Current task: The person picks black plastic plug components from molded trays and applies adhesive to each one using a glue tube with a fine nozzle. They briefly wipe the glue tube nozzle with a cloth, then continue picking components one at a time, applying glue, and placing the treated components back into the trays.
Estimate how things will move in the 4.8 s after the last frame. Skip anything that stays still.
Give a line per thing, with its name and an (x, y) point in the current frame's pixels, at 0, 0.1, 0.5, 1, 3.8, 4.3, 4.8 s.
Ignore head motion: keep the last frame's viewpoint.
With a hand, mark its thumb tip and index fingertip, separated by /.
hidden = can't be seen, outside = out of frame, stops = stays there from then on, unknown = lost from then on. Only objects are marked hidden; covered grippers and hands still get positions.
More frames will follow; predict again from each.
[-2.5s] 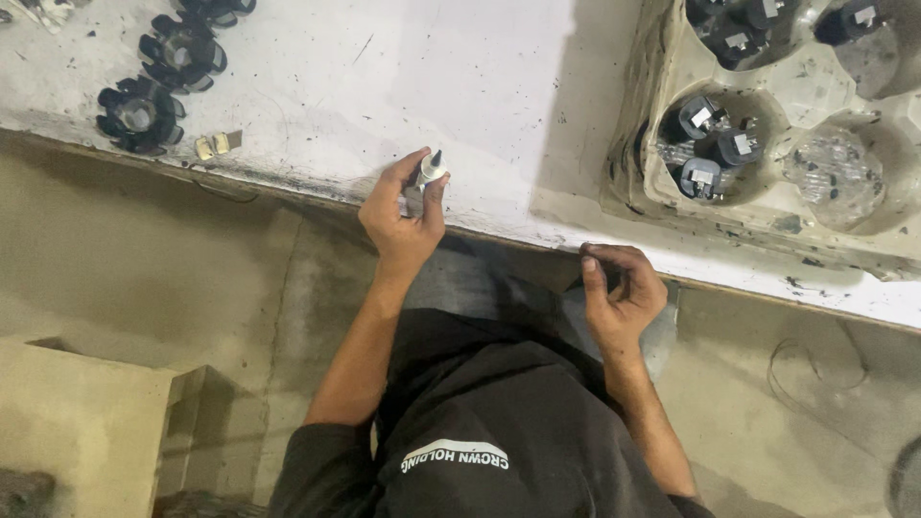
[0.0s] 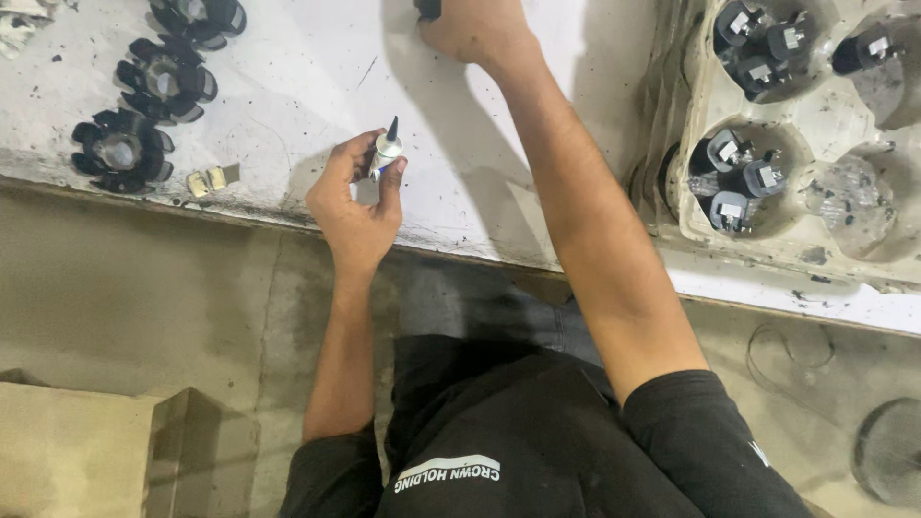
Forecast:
glue tube with fine nozzle: (386, 151) (385, 152) (388, 156) (381, 158) (371, 129) (373, 143) (372, 151)
black plastic plug component: hidden (423, 19) (416, 38) (407, 60) hidden hidden hidden
black plastic plug component: hidden hidden hidden hidden hidden outside (427, 26)
left hand: (398, 157)/(377, 133) (398, 159)/(377, 136) (401, 163)/(381, 141) (396, 165)/(375, 141) (386, 129)/(361, 111) (391, 146)/(367, 125) (389, 155)/(364, 134)

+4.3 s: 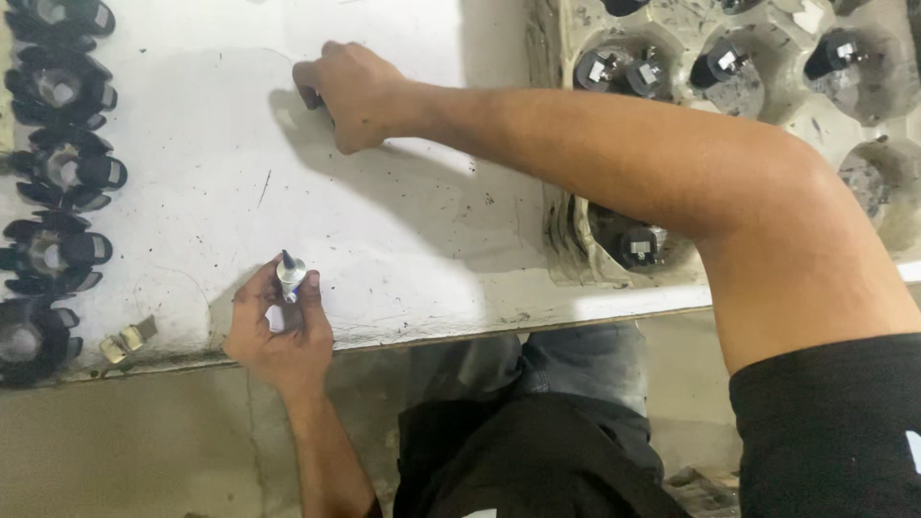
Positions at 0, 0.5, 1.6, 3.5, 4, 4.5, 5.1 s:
glue tube with fine nozzle: (291, 275) (291, 284) (298, 293) (283, 246) (288, 251) (292, 261) (292, 266)
black plastic plug component: (309, 91) (317, 143) (901, 209) hidden hidden hidden hidden
left hand: (310, 270)/(279, 261) (310, 280)/(278, 271) (316, 288)/(293, 283) (297, 247)/(268, 234) (303, 250)/(274, 237) (309, 258)/(280, 245) (313, 265)/(285, 256)
right hand: (353, 132)/(322, 101) (368, 172)/(328, 151) (885, 244)/(903, 183) unknown

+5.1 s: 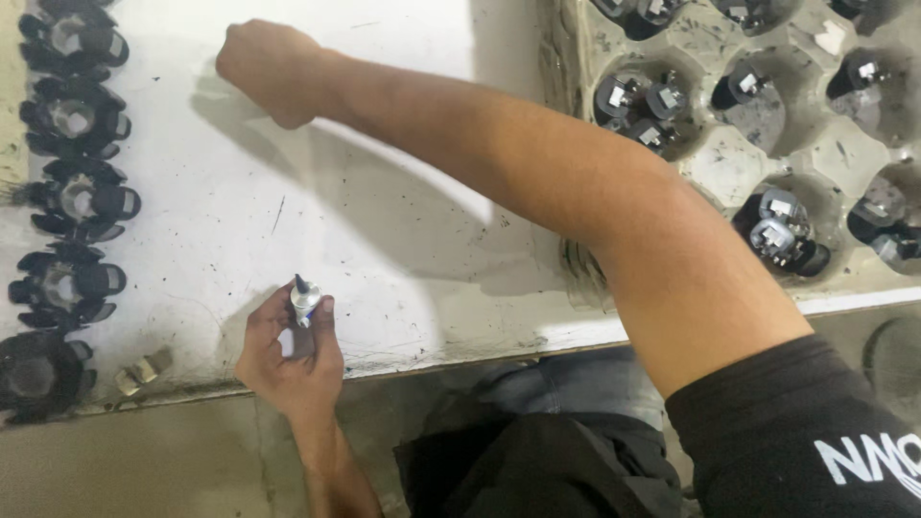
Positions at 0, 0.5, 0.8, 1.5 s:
black plastic plug component: hidden hidden (321, 199) (792, 141)
right hand: (283, 87)/(274, 83) (311, 194)/(296, 188) (370, 199)/(342, 202) (808, 177)/(782, 141)

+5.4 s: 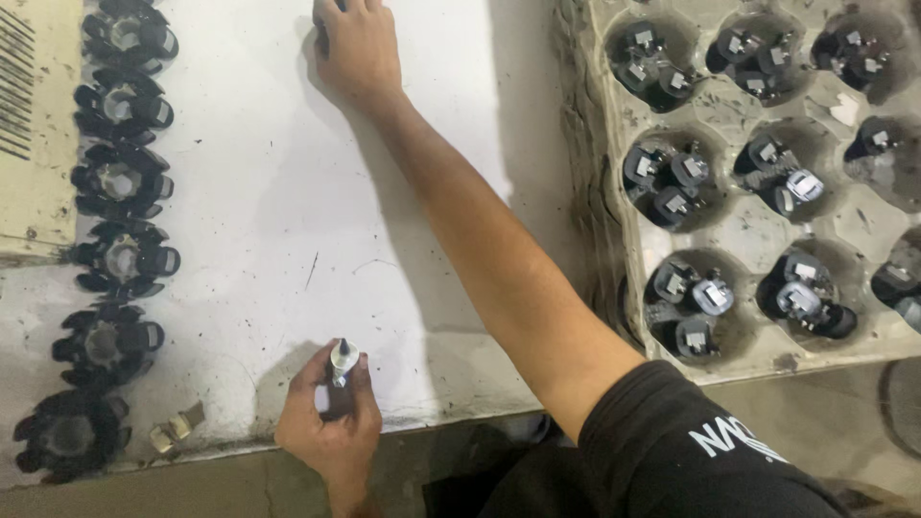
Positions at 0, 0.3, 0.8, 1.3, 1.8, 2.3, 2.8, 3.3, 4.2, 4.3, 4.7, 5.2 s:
glue tube with fine nozzle: (343, 360) (351, 379) (364, 399) (597, 469) (683, 445) (707, 447) (694, 443) (685, 445) outside outside outside outside
black plastic plug component: (321, 37) (371, 137) (513, 309) (560, 313) (560, 313) (562, 308) (549, 297) (540, 365) outside outside outside outside
left hand: (359, 357)/(331, 345) (365, 377)/(343, 367) (381, 397)/(345, 390) (606, 482)/(554, 427) (635, 483)/(620, 429) (559, 321)/(571, 288) (568, 315)/(550, 302) (543, 368)/(537, 352) outside/(690, 500) outside/(717, 517) outside outside
right hand: (318, 25)/(313, 11) (367, 134)/(363, 117) (508, 306)/(502, 290) (597, 477)/(603, 447) (694, 462)/(688, 423) (728, 468)/(719, 434) (721, 456)/(702, 425) (706, 460)/(691, 431) outside outside outside outside

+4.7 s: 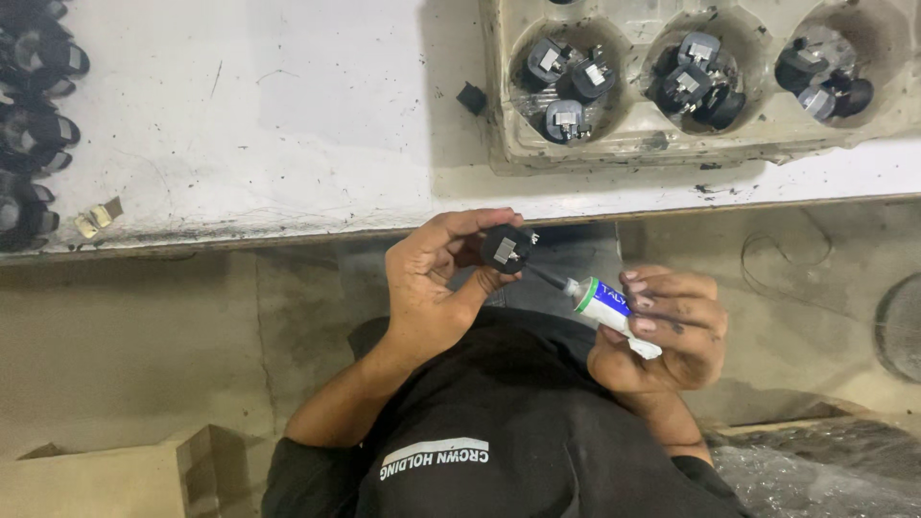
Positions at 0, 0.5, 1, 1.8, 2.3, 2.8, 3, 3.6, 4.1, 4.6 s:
glue tube with fine nozzle: (604, 305) (597, 315) (602, 316) (594, 317) (631, 302) (609, 296) (609, 297) (615, 298) (732, 274) (748, 251)
black plastic plug component: (505, 249) (513, 257) (515, 256) (513, 255) (532, 263) (537, 267) (535, 266) (527, 268) outside hidden
left hand: (513, 264)/(507, 216) (517, 275)/(513, 224) (521, 278)/(515, 223) (524, 283)/(519, 224) (528, 286)/(533, 232) (526, 288)/(535, 242) (524, 288)/(535, 241) (513, 288)/(531, 240) (647, 37)/outside outside
right hand: (612, 314)/(638, 324) (588, 323)/(628, 334) (595, 328)/(628, 339) (590, 335)/(623, 342) (635, 316)/(671, 327) (607, 301)/(639, 315) (609, 302)/(643, 318) (624, 300)/(655, 310) (741, 289)/(773, 294) (753, 261)/(781, 265)

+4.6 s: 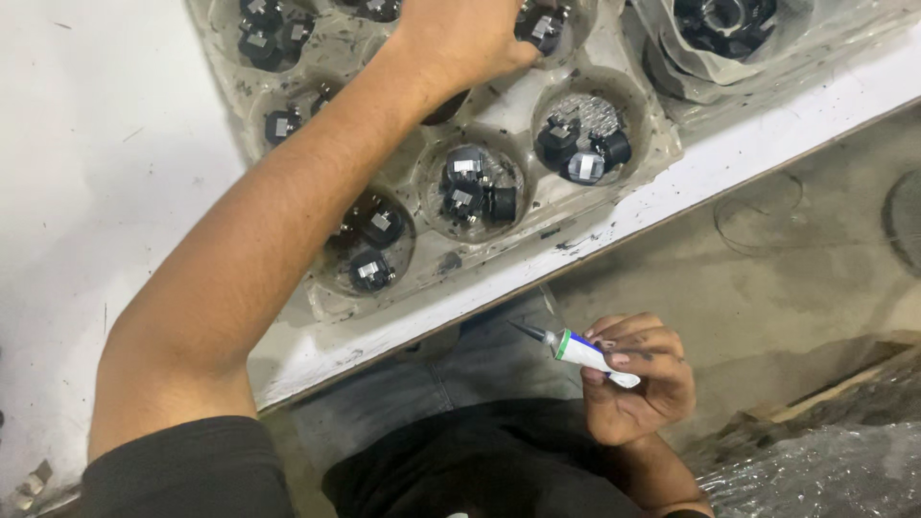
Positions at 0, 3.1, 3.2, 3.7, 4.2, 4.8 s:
glue tube with fine nozzle: (583, 353) (580, 257) (581, 265) (560, 341) (556, 367) (487, 412)
black plastic plug component: (338, 249) (338, 249) (338, 249) (336, 259) (299, 292) (383, 380)
right hand: (591, 362)/(617, 359) (578, 251)/(614, 253) (581, 265)/(618, 267) (571, 353)/(609, 354) (569, 378)/(595, 358) (486, 422)/(523, 412)

